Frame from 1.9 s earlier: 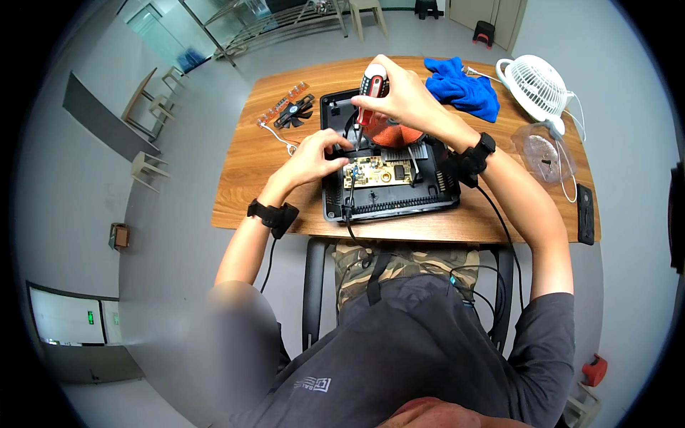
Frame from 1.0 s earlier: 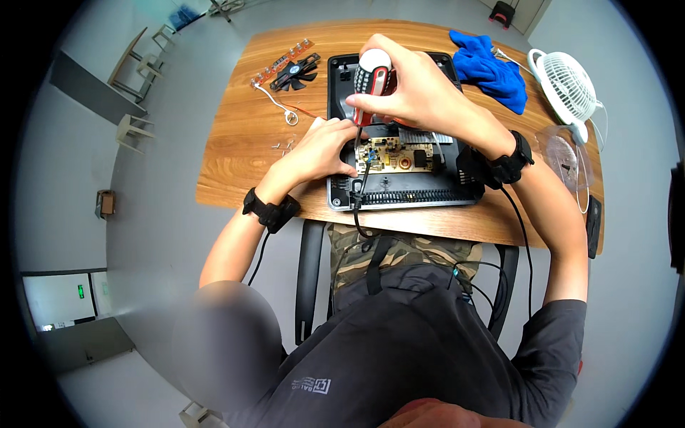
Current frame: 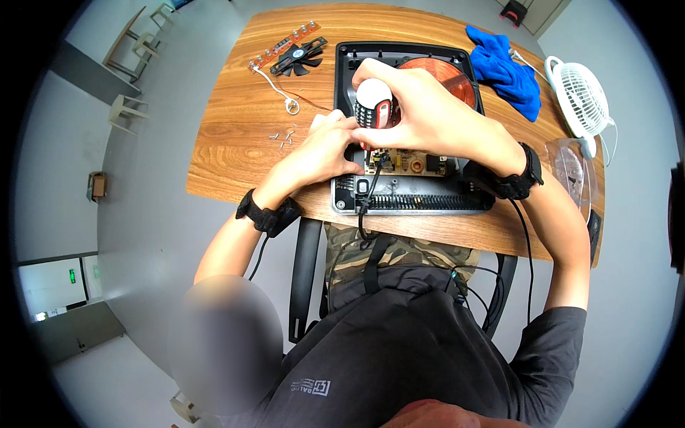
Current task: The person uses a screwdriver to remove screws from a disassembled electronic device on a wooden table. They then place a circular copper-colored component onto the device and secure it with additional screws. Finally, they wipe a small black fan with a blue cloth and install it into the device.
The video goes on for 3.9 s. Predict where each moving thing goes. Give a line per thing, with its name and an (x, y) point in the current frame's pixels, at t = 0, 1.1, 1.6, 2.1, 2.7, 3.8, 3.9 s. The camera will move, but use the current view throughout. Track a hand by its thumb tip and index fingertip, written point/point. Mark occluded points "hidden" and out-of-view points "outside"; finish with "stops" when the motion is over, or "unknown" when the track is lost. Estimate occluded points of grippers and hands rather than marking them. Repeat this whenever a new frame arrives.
red and black screwdriver with white cap: (374, 109) (363, 125) (362, 136) (363, 141) (364, 140) (370, 134) (368, 137)
left hand: (359, 174)/(360, 144) (358, 170)/(362, 138) (362, 169)/(361, 141) (361, 164)/(362, 138) (360, 160)/(361, 138) (360, 164)/(369, 138) (361, 167)/(372, 140)
right hand: (359, 137)/(356, 93) (353, 153)/(345, 113) (352, 161)/(346, 124) (353, 141)/(371, 113) (355, 136)/(365, 106) (372, 136)/(355, 100) (372, 142)/(355, 110)

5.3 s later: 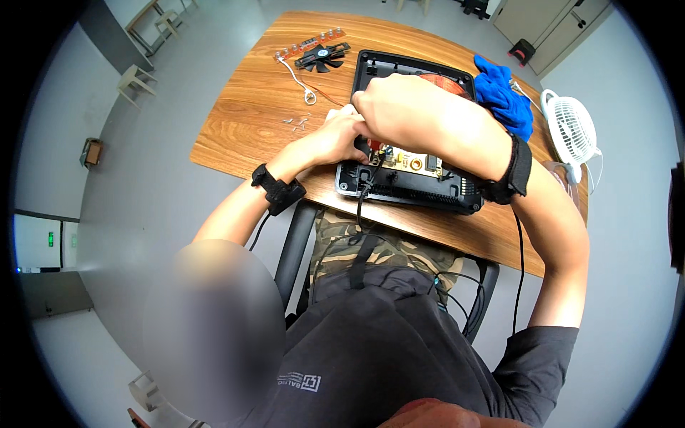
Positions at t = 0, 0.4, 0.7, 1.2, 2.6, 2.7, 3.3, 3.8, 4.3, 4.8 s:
red and black screwdriver with white cap: (375, 142) (377, 134) (380, 137) (376, 136) (381, 120) (377, 121) (376, 126) (375, 138) (371, 144) (373, 146)
left hand: (367, 160)/(374, 138) (364, 160)/(370, 139) (363, 158)/(371, 137) (365, 155)/(370, 135) (365, 162)/(379, 139) (364, 163)/(378, 139) (365, 161)/(372, 142) (353, 125)/(360, 109) (305, 115)/(305, 111) (308, 108)/(306, 105)
right hand: (376, 127)/(379, 119) (380, 134)/(374, 111) (377, 120)/(393, 115) (368, 123)/(386, 108) (385, 133)/(381, 103) (374, 133)/(376, 106) (380, 133)/(389, 114) (376, 136)/(392, 119) (385, 130)/(375, 126) (375, 138)/(387, 128)

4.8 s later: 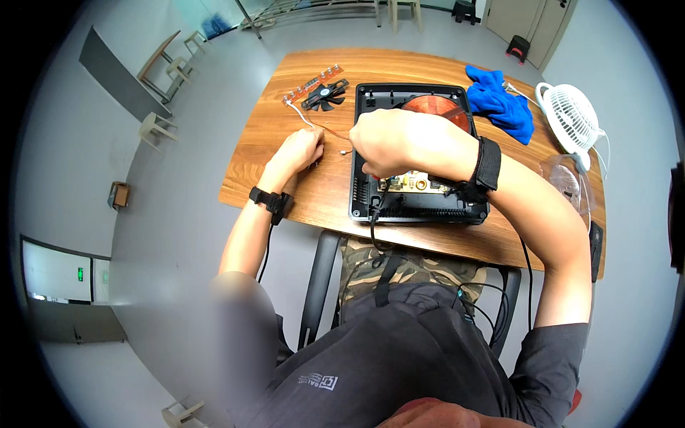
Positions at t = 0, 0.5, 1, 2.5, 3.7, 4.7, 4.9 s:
red and black screwdriver with white cap: (375, 174) (375, 170) (371, 143) (383, 134) stops
small metal screw: hidden (346, 148) (363, 164) (373, 169) hidden (375, 171) (374, 172)
left hand: (319, 145)/(317, 143) (342, 147)/(344, 142) (360, 165)/(363, 159) (370, 167)/(373, 165) unknown
right hand: (375, 166)/(385, 156) (375, 165)/(374, 152) (372, 138)/(391, 121) (386, 138)/(397, 114) stops

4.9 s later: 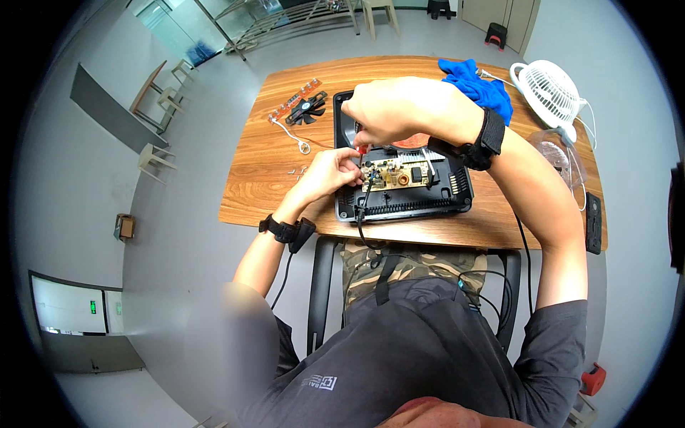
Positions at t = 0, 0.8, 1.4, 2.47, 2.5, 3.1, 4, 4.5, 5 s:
red and black screwdriver with white cap: (362, 139) (363, 139) (362, 137) (361, 136) (361, 137) (363, 127) stops
left hand: (358, 171)/(361, 163) (359, 171)/(358, 168) (359, 170)/(357, 167) (353, 168)/(356, 161) (353, 169)/(357, 162) (360, 165)/(358, 158) (364, 174)/(359, 160) (367, 190)/(361, 172) (366, 192)/(361, 175)
right hand: (365, 141)/(372, 118) (364, 140)/(373, 117) (366, 139)/(374, 116) (365, 137)/(374, 116) (364, 137)/(374, 116) (362, 128)/(377, 110) (364, 127)/(383, 109) (364, 131)/(381, 109) (360, 132)/(375, 112)

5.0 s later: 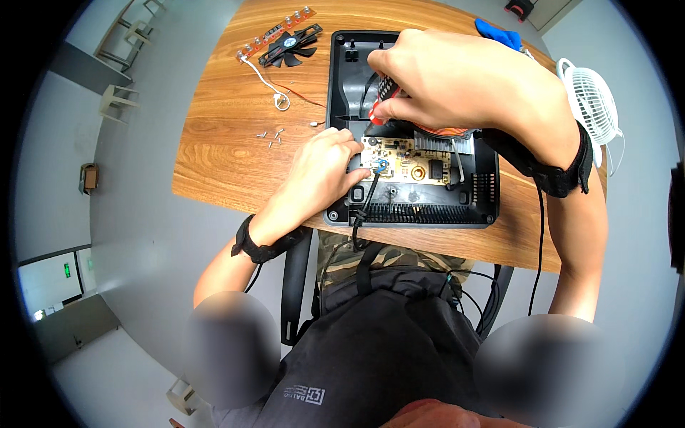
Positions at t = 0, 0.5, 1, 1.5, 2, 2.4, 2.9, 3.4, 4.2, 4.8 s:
red and black screwdriver with white cap: (384, 98) (382, 97) (377, 97) (377, 95) (375, 99) (360, 120) (361, 121) (357, 119) (359, 106) (353, 110)
left hand: (362, 174)/(359, 150) (363, 174)/(360, 148) (365, 173)/(363, 147) (365, 173)/(361, 149) (365, 173)/(361, 149) (364, 173)/(361, 149) (362, 170)/(359, 146) (360, 164)/(356, 141) (369, 120)/(359, 105) (361, 123)/(356, 105)
right hand: (379, 108)/(406, 78) (376, 109)/(404, 78) (372, 108)/(403, 80) (374, 101)/(410, 81) (370, 103)/(406, 86) (343, 100)/(373, 86) (365, 87)/(374, 93) (336, 90)/(342, 85) (365, 90)/(367, 84) (351, 106)/(366, 91)

